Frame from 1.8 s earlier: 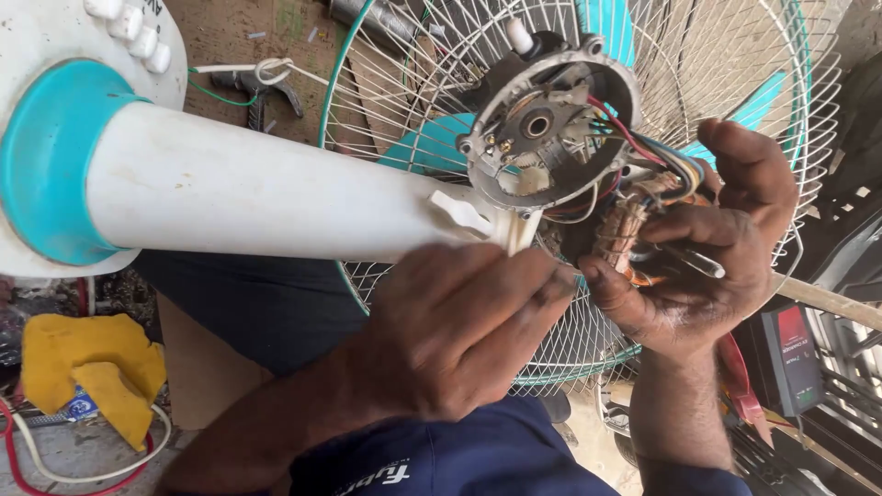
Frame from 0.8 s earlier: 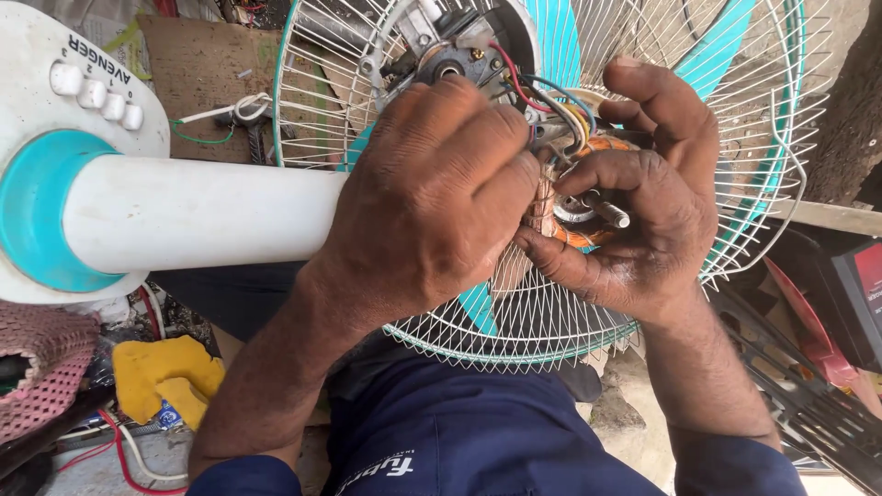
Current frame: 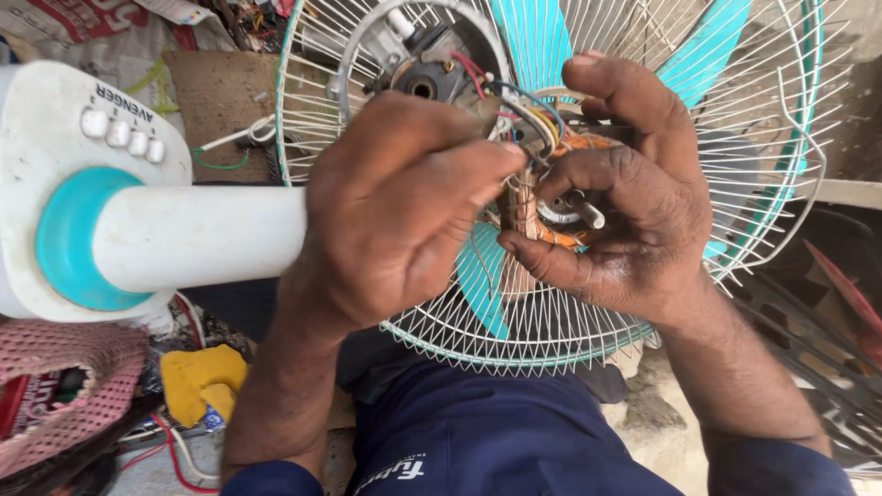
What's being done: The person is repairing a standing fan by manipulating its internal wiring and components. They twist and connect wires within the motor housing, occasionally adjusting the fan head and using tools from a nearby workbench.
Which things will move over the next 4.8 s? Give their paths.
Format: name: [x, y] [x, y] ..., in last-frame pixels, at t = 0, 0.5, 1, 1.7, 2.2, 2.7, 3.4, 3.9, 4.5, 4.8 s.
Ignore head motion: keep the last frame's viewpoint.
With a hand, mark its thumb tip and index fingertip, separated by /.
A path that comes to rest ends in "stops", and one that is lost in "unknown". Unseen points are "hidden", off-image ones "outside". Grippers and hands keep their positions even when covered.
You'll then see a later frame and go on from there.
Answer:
white and turquoise fan: [441, 214] [446, 215] [448, 221] [451, 223] [451, 222] [456, 225] [447, 223] [439, 220] [418, 215] [407, 209]
left hand: [510, 178]/[515, 149] [507, 200]/[508, 176] [513, 185]/[510, 170] [517, 189]/[513, 193] [516, 184]/[513, 185] [520, 179]/[517, 184] [517, 177]/[509, 189] [519, 172]/[507, 181] [453, 184]/[435, 177] [443, 197]/[425, 186]
right hand: [504, 235]/[549, 181] [502, 247]/[544, 188] [495, 242]/[541, 188] [498, 256]/[543, 196] [495, 255]/[539, 200] [493, 257]/[538, 200] [498, 250]/[537, 197] [488, 238]/[535, 191] [503, 230]/[554, 171] [508, 231]/[561, 167]

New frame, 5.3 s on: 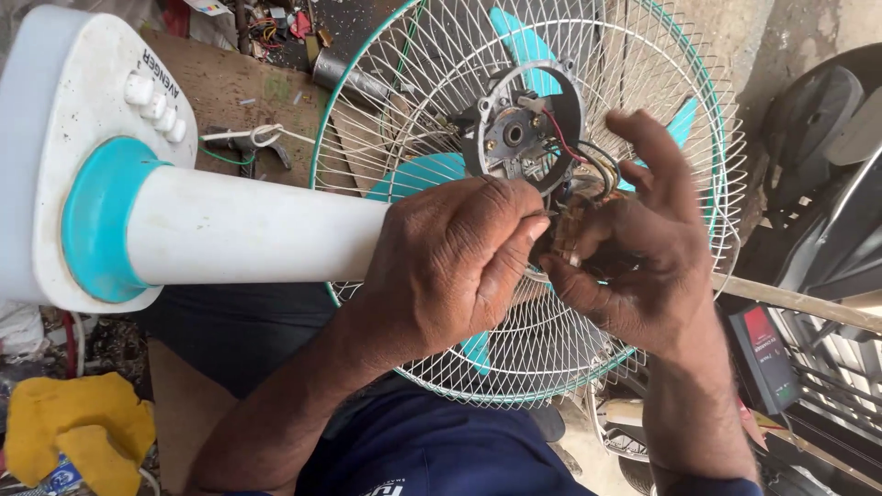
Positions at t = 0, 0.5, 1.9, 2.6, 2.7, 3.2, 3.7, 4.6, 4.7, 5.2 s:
white and turquoise fan: [462, 234] [475, 239] [488, 241] [482, 240] [487, 241] [483, 243] [478, 243] [484, 222] [487, 218] [492, 226]
copper-wound motor stator: [590, 231] [583, 234] [580, 239] [577, 239] [582, 238] [582, 239] [584, 238] [580, 217] [581, 213] [592, 212]
left hand: [540, 223]/[529, 211] [538, 218]/[535, 204] [549, 224]/[551, 212] [550, 227]/[551, 212] [550, 226]/[556, 208] [537, 235]/[546, 213] [542, 235]/[550, 215] [540, 204]/[532, 203] [542, 199]/[529, 202] [556, 176]/[558, 163]
right hand: [545, 266]/[583, 240] [532, 260]/[583, 216] [517, 269]/[556, 237] [515, 276]/[555, 238] [520, 273]/[557, 236] [526, 272]/[561, 233] [521, 273]/[558, 235] [523, 254]/[564, 200] [525, 252]/[563, 200] [540, 240]/[581, 196]

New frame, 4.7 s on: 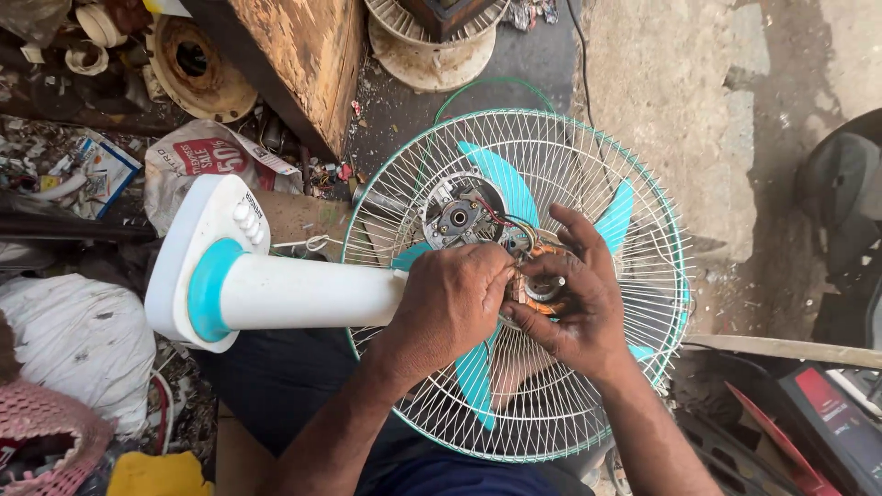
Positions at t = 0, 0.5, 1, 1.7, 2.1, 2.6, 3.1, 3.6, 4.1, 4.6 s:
white and turquoise fan: [469, 289] [467, 293] [470, 289] [467, 292] [467, 288] [469, 294] [462, 298] [494, 286] [494, 267] [492, 286]
copper-wound motor stator: [543, 278] [548, 269] [553, 264] [541, 274] [546, 261] [533, 259] [522, 262] [484, 258] [467, 252] [491, 259]
left hand: [509, 270]/[500, 274] [504, 248]/[504, 239] [501, 249]/[511, 214] [507, 256]/[511, 257] [507, 254]/[508, 250] [510, 258]/[507, 251] [501, 259]/[499, 254] [465, 255]/[469, 243] [443, 243]/[444, 231] [462, 255]/[472, 243]
right hand: [505, 315]/[528, 270] [513, 303]/[533, 263] [511, 301]/[538, 252] [504, 296]/[524, 264] [506, 293]/[531, 269] [507, 288]/[529, 253] [504, 292]/[521, 253] [483, 290]/[501, 262] [479, 290]/[490, 274] [486, 301]/[500, 265]

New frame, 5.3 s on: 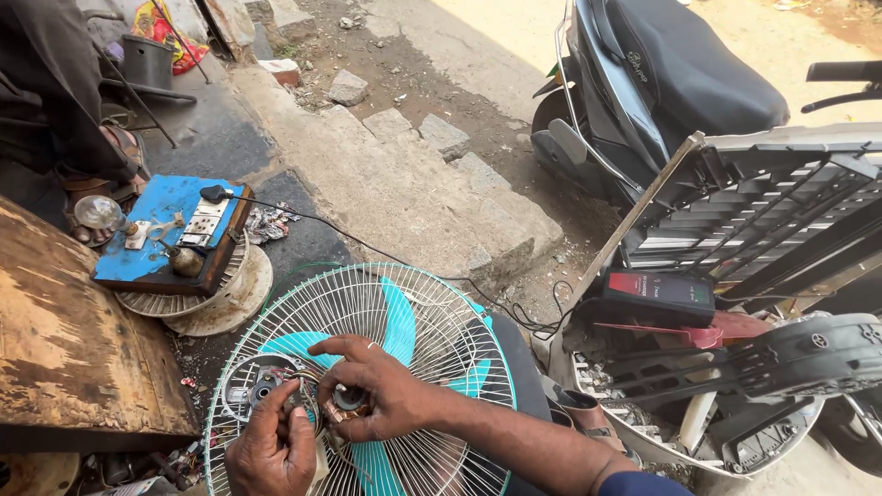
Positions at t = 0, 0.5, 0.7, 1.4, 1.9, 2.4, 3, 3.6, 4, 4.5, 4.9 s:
white and turquoise fan: [351, 420] [355, 411] [351, 405] [348, 416] [310, 452] [317, 446] [320, 444] stops
copper-wound motor stator: [349, 400] [355, 376] [355, 376] [357, 383] [371, 374] [372, 390] stops
round metal motor cover: [262, 390] [268, 383] [268, 382] [271, 384] [244, 399] stops
left hand: [298, 414]/[292, 384] [299, 394]/[290, 364] [293, 387]/[291, 363] [308, 388]/[300, 376] [301, 397]/[293, 393] [316, 406]/[310, 395] [325, 402]/[323, 400] stops
right hand: [341, 437]/[320, 397] outside [629, 74]/[660, 24] [345, 399]/[333, 379] [359, 391]/[344, 377] [354, 437]/[354, 398] [353, 436]/[352, 399] [348, 437]/[349, 394] [354, 440]/[352, 404] stops

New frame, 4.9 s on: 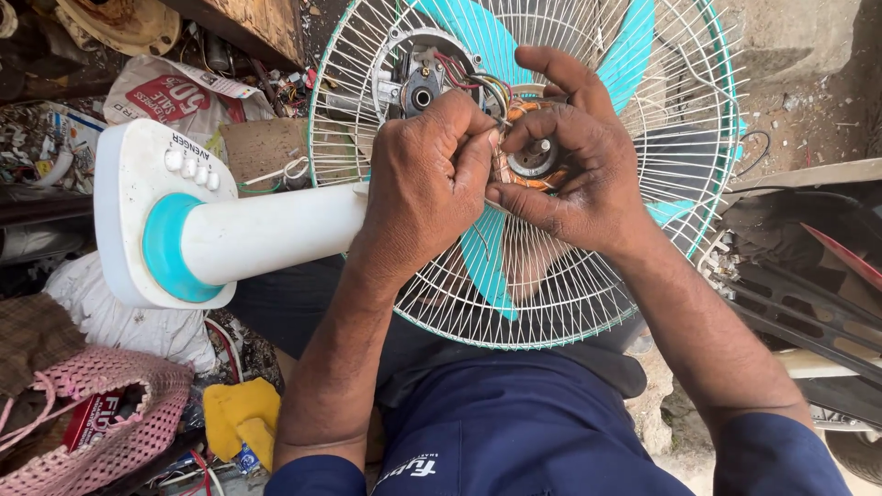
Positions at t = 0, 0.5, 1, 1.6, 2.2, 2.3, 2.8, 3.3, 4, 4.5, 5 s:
white and turquoise fan: [462, 186] [460, 188] [454, 176] [463, 152] [473, 158] [473, 168] [466, 169] [460, 164] [480, 153] [479, 156] [472, 149]
copper-wound motor stator: [532, 147] [532, 151] [531, 135] [532, 105] [527, 110] [527, 111] [528, 114] [528, 102] stops
right hand: [490, 201]/[510, 155] [487, 201]/[513, 158] [497, 186]/[517, 136] [490, 140]/[504, 84] [482, 137]/[494, 83] [491, 130]/[495, 60] [489, 147]/[505, 98] [492, 141]/[505, 99] stops

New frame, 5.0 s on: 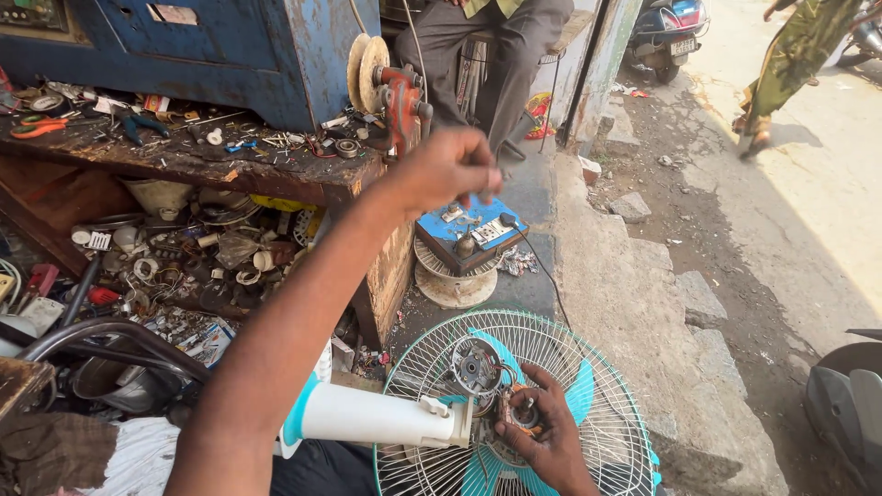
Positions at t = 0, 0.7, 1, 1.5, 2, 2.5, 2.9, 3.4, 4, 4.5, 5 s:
white and turquoise fan: [482, 427] [511, 434] [505, 433] [472, 438] [471, 441] [471, 442] [471, 443] [472, 445] [475, 437] [474, 433] [466, 413]
copper-wound motor stator: [522, 408] [500, 428] [508, 429] [521, 424] [523, 427] [522, 428] [522, 428] [523, 429] [526, 425] [519, 418] [507, 401]
left hand: [518, 176]/[508, 171] [497, 395]/[495, 386] [493, 406]/[493, 398] [490, 408]/[488, 400] [496, 414]/[493, 410] [494, 416]/[493, 415] [498, 417]/[494, 417] [501, 418]/[495, 418] [498, 411]/[494, 412] [476, 394]/[480, 364] [478, 349]/[473, 322]
right hand: [496, 422]/[509, 401] [485, 445]/[497, 421] [487, 449]/[497, 415] [492, 453]/[509, 424] [493, 452]/[508, 428] [493, 452]/[510, 428] [494, 453]/[513, 428] [494, 452]/[513, 430] [498, 450]/[516, 421] [512, 449]/[516, 406] [519, 399]/[511, 388]

